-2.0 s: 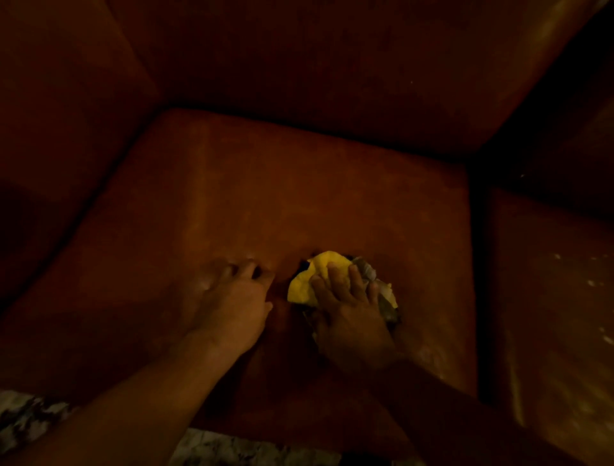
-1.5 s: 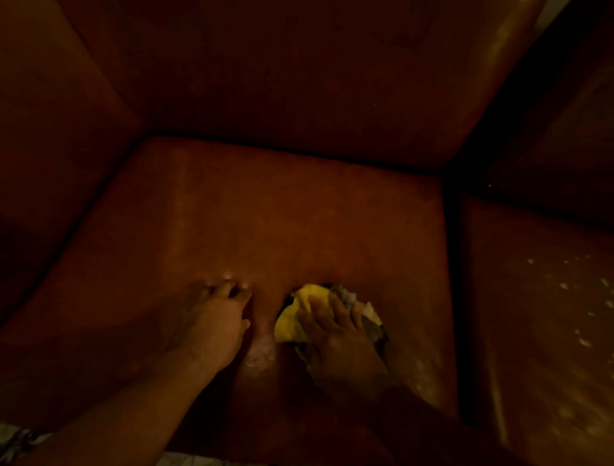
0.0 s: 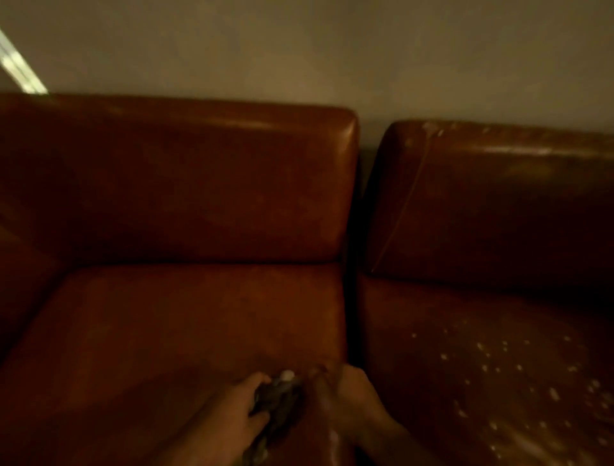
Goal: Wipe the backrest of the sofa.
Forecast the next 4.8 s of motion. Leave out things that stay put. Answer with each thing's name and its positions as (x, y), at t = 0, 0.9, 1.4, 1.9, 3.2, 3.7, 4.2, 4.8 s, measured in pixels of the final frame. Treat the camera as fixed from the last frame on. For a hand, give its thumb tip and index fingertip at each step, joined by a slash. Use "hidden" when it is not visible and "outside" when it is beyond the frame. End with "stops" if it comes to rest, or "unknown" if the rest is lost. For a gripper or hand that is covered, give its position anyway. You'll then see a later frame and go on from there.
yellow and grey rag: (275, 408) (421, 178) (459, 81) (421, 144) (405, 218) (386, 232) (383, 248) (384, 253)
left hand: (271, 418)/(284, 393) (424, 165)/(430, 155) (430, 90)/(441, 70) (391, 137)/(388, 125) (356, 131)/(342, 122) (351, 133)/(341, 125) (339, 162)/(340, 139) (333, 190)/(336, 163)
right hand: (309, 368)/(305, 368) (449, 189)/(435, 174) (484, 91)/(470, 86) (410, 147)/(407, 126) (402, 242)/(383, 218) (377, 252)/(364, 232) (378, 273)/(362, 256) (387, 274)/(369, 259)

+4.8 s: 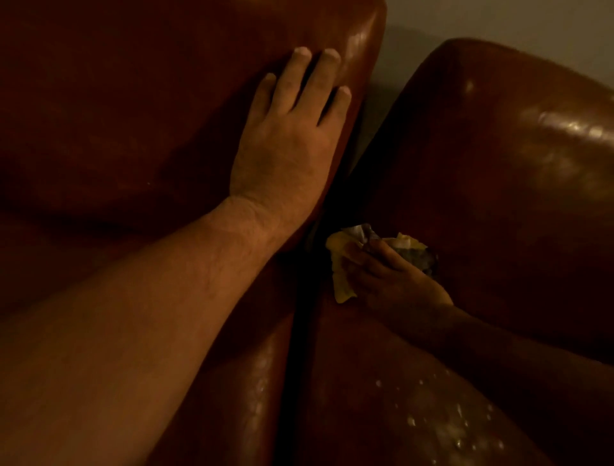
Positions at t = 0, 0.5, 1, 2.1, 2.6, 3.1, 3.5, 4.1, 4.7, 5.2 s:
yellow and grey rag: (374, 259) (371, 265) (368, 268) outside (569, 111) outside outside outside outside outside
left hand: (317, 139)/(337, 84) (303, 159)/(324, 104) (299, 165)/(324, 111) (534, 64)/(538, 48) (525, 70)/(528, 80) (529, 72)/(530, 58) (592, 71)/(539, 68) (609, 90)/(571, 81) outside outside
right hand: (371, 293)/(350, 262) (360, 299)/(342, 269) (358, 305)/(337, 275) (581, 200)/outside (552, 55)/(521, 56) outside/(611, 104) outside outside outside outside

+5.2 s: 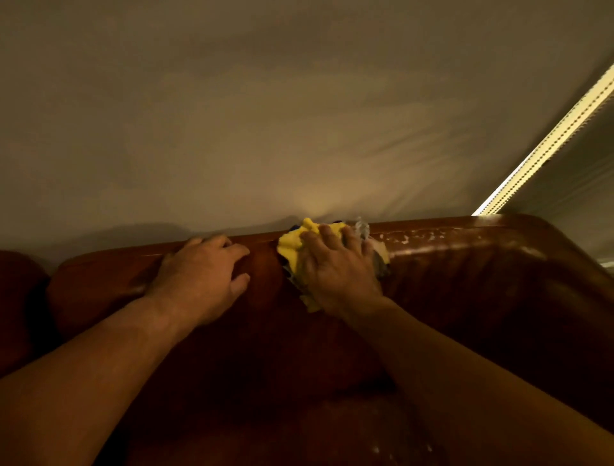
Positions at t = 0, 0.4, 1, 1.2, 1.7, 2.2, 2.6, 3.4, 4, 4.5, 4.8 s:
yellow and grey rag: (326, 258) (355, 256) (389, 254) (420, 256) (468, 248) (516, 251) (422, 246) (380, 260) (214, 272) (135, 280) (225, 274)
left hand: (254, 272)/(251, 244) (260, 271)/(253, 244) (317, 259)/(304, 235) (356, 250)/(347, 230) (378, 250)/(367, 236) (379, 249)/(367, 238) (381, 249)/(365, 239) (273, 244)/(271, 236) (128, 256)/(130, 250) (41, 277)/(53, 269) (42, 269)/(55, 254)
right hand: (303, 252)/(303, 230) (333, 250)/(334, 227) (372, 246)/(372, 223) (414, 252)/(414, 229) (457, 236)/(460, 221) (504, 235)/(513, 228) (405, 237)/(406, 218) (370, 253)/(376, 230) (179, 271)/(187, 246) (84, 279)/(99, 255) (198, 263)/(202, 242)

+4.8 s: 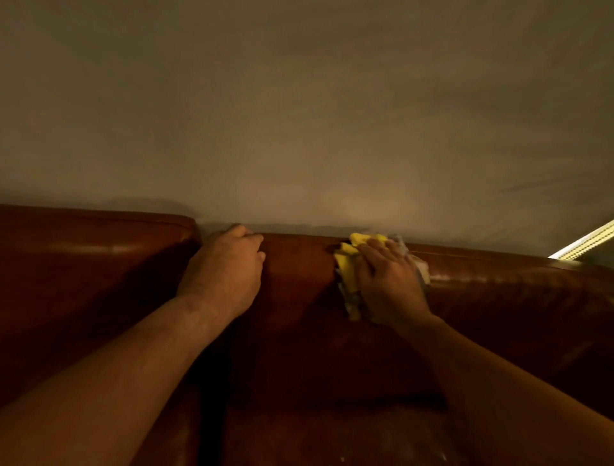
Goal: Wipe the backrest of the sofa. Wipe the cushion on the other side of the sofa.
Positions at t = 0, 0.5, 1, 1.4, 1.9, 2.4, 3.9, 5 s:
yellow and grey rag: (376, 273) (306, 267) (384, 348) outside outside outside outside outside
left hand: (264, 243)/(261, 232) (253, 251)/(255, 238) (341, 325)/(341, 299) outside/(443, 461) outside (433, 451)/(429, 433) (337, 445)/(329, 418) outside/(270, 445)
right hand: (357, 259)/(354, 242) (266, 261)/(266, 241) (385, 325)/(376, 307) outside/(440, 458) outside outside/(487, 461) outside outside/(364, 443)

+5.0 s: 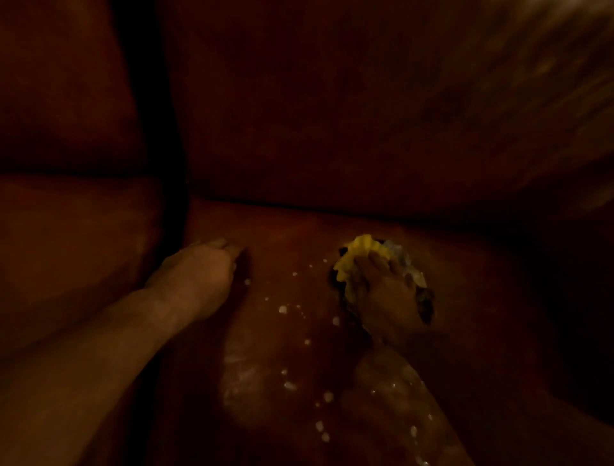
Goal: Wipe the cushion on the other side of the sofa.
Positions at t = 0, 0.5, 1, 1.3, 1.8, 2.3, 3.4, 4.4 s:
yellow and grey rag: (379, 279) (310, 262) (280, 278) (360, 310) (434, 326) (476, 351) outside (390, 415)
left hand: (232, 258)/(242, 235) (215, 271)/(227, 245) (208, 298)/(214, 265) (246, 318)/(254, 280) (345, 307)/(352, 279) (391, 318)/(395, 295) (394, 347)/(408, 327) (257, 331)/(268, 309)
right hand: (354, 270)/(355, 254) (276, 268)/(277, 247) (241, 294)/(248, 261) (345, 326)/(339, 296) (421, 331)/(415, 310) (459, 356)/(451, 330) outside/(483, 450) (363, 412)/(373, 367)

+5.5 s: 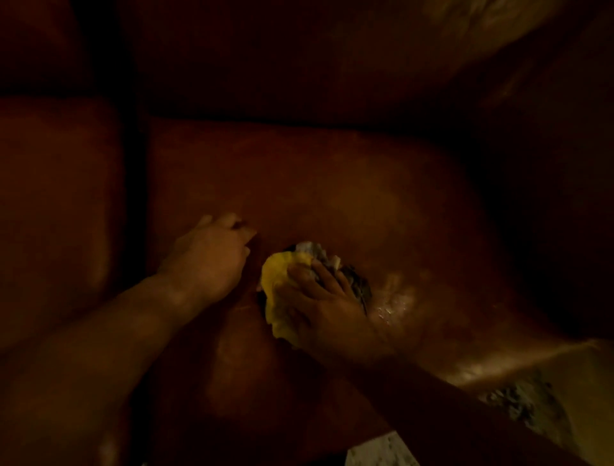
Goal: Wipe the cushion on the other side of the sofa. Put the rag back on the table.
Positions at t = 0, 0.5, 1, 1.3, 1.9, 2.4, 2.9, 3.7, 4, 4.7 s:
yellow and grey rag: (307, 290) (398, 314) (470, 318) (451, 292) (370, 292) (342, 296) (333, 300) hidden hidden hidden
left hand: (251, 241)/(258, 219) (347, 260)/(351, 234) (387, 245)/(375, 233) (380, 244)/(373, 230) (322, 250)/(323, 228) (339, 289)/(354, 263) (317, 285)/(325, 271) unknown
right hand: (280, 313)/(274, 284) (385, 324)/(378, 295) (458, 317)/(456, 296) (434, 288)/(436, 269) (351, 299)/(344, 276) (355, 310)/(361, 273) (346, 296)/(342, 272) unknown

